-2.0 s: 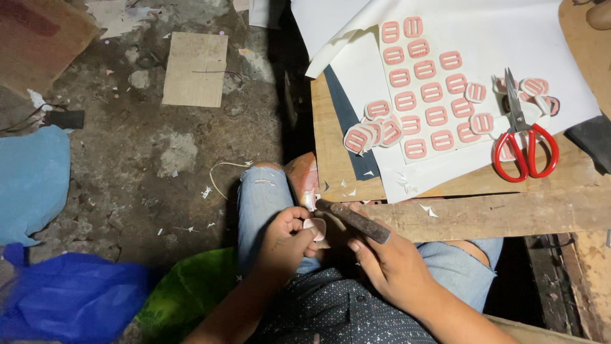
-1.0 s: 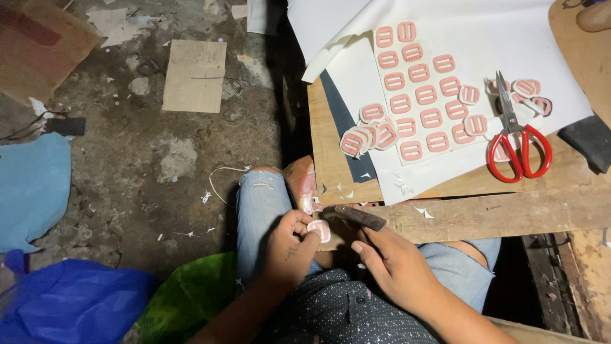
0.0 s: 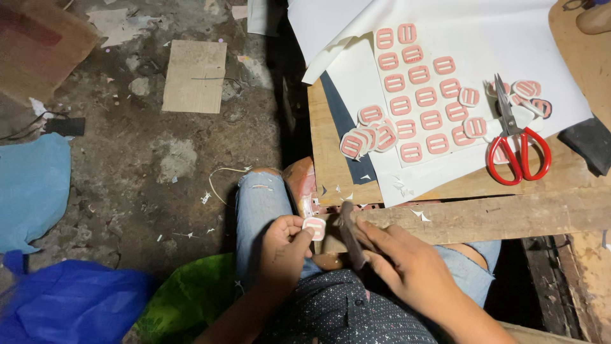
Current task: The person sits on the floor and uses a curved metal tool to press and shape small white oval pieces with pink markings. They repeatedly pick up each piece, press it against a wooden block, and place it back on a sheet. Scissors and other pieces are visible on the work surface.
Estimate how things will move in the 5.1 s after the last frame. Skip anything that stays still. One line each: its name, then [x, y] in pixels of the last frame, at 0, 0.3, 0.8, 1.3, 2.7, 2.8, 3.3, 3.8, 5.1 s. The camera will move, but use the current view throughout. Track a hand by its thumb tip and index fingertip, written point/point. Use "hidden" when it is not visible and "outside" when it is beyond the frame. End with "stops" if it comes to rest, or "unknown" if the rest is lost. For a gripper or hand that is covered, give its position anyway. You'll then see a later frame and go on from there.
wooden-handled hammer with curved metal head: [361, 241] [382, 241] [385, 243] [419, 229] [388, 238] [386, 240] [402, 246] stops
white oval piece with pink buckle: [314, 228] [321, 220] [331, 220] [338, 229] [328, 203] [330, 206] [364, 233] hidden [520, 86]
left hand: [310, 231]/[310, 225] [312, 231]/[311, 221] [324, 232]/[319, 210] [334, 225]/[335, 214] [308, 205]/[314, 196] [313, 209]/[316, 198] [346, 229]/[350, 216] [338, 203]/[338, 188] [337, 206]/[343, 196]
right hand: [371, 259]/[364, 222] [386, 261]/[382, 226] [387, 265]/[385, 223] [410, 251]/[412, 217] [392, 255]/[381, 224] [384, 253]/[375, 224] [371, 244]/[367, 234] [473, 162]/[473, 152] [353, 149]/[360, 139]

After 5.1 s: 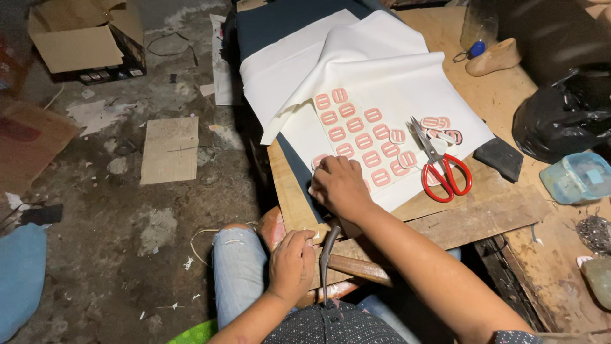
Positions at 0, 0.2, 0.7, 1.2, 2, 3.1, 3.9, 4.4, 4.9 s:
white oval piece with pink buckle: hidden hidden [326, 192] [320, 202] [323, 218] [314, 247] [320, 253] [323, 249] [304, 251]
left hand: [307, 245]/[312, 235] [308, 244]/[311, 234] [307, 238]/[307, 227] [316, 203]/[315, 198] [280, 213]/[268, 195] [318, 245]/[321, 239] [324, 253]/[326, 245] [319, 251]/[321, 242] [304, 257]/[305, 241]
right hand: [314, 192]/[318, 183] [321, 190]/[331, 186] [332, 186]/[338, 188] [328, 198]/[330, 196] [335, 224]/[336, 217] [329, 248]/[330, 245] [331, 250]/[331, 246] [331, 251]/[329, 245] [336, 272]/[338, 247]

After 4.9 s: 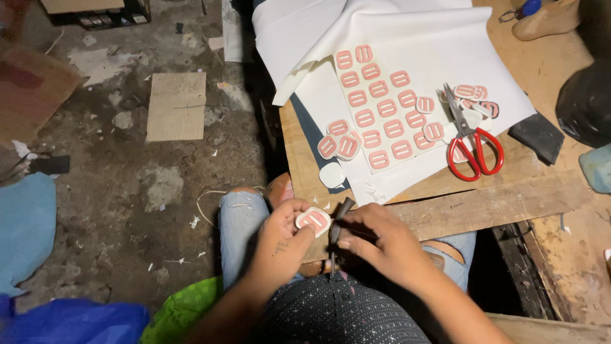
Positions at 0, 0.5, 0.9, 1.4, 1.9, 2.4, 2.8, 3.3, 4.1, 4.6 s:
wooden-handled hammer with curved metal head: [361, 245] [379, 245] [359, 239] [276, 188] [288, 209] [302, 201] [300, 202] [294, 188] [293, 195] [285, 189]
white oval piece with pink buckle: [313, 222] [294, 236] [300, 236] [305, 238] stops
left hand: [313, 228]/[314, 211] [290, 239]/[294, 223] [297, 237]/[300, 228] [299, 234]/[296, 230] [298, 239]/[297, 238] [296, 235]/[297, 232] [295, 234]/[296, 231] [296, 233]/[297, 230] [296, 236]/[298, 237] [295, 241]/[297, 236]
right hand: [346, 245]/[349, 221] [420, 277]/[417, 237] [356, 251]/[359, 230] [307, 218]/[312, 198] [328, 232]/[327, 218] [322, 235]/[333, 218] [322, 235]/[333, 219] [322, 223]/[325, 206] [324, 227]/[329, 210] [316, 225]/[318, 206]

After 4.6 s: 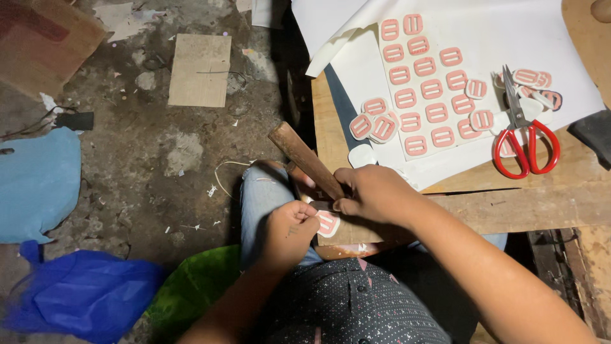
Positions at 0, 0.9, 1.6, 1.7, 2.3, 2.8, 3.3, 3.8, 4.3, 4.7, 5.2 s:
wooden-handled hammer with curved metal head: [315, 169] [334, 188] [341, 180] [342, 169] [333, 187] [340, 182] [342, 179] [336, 178] [329, 170] [326, 171] [320, 177]
right hand: [340, 208]/[343, 189] [350, 223]/[361, 208] [352, 221]/[365, 207] [350, 215]/[363, 202] [347, 224]/[363, 210] [348, 224]/[364, 212] [348, 221]/[364, 209] [344, 220]/[358, 206] [343, 213]/[354, 197] stops

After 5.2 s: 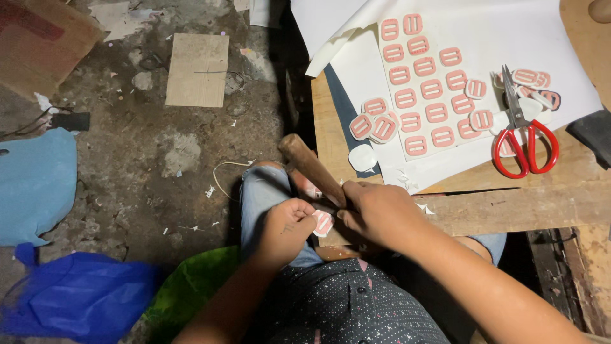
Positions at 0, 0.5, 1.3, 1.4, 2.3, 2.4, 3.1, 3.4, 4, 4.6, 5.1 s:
wooden-handled hammer with curved metal head: [321, 178] [325, 177] [333, 185] [334, 174] [328, 183] [333, 175] [331, 170] [325, 184] [341, 166] [337, 176] [344, 182]
right hand: [342, 216]/[354, 201] [344, 215]/[355, 201] [348, 223]/[360, 209] [345, 217]/[360, 203] [345, 221]/[357, 206] [346, 218]/[356, 203] [344, 215]/[354, 200] [348, 220]/[359, 205] [348, 213]/[359, 200] [348, 220]/[362, 206] [348, 225]/[362, 213]

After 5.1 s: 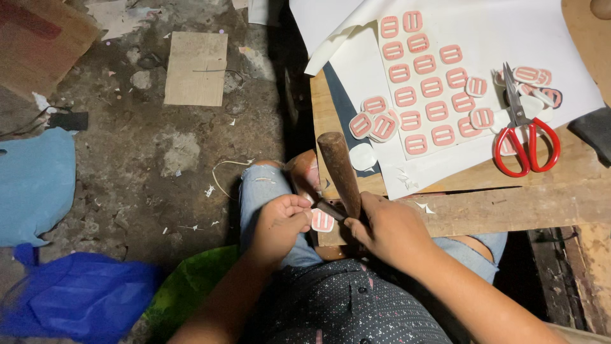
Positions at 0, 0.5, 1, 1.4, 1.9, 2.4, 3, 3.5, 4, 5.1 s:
wooden-handled hammer with curved metal head: [344, 182] [339, 171] [338, 171] [335, 182] [336, 170] [339, 178] [341, 179] [334, 178] [325, 168] [457, 225]
left hand: [311, 212]/[311, 204] [317, 214]/[319, 212] [315, 214]/[318, 213] [312, 215]/[315, 209] [316, 215]/[320, 212] [314, 215]/[316, 216] [312, 220]/[317, 215] [315, 220]/[317, 215] [320, 222]/[322, 217] [315, 229]/[316, 221]
right hand: [348, 224]/[362, 212] [346, 219]/[359, 205] [344, 219]/[359, 206] [345, 223]/[356, 208] [345, 217]/[360, 205] [348, 222]/[362, 210] [349, 223]/[363, 209] [350, 218]/[361, 202] [349, 211]/[352, 193] [404, 219]/[410, 206]

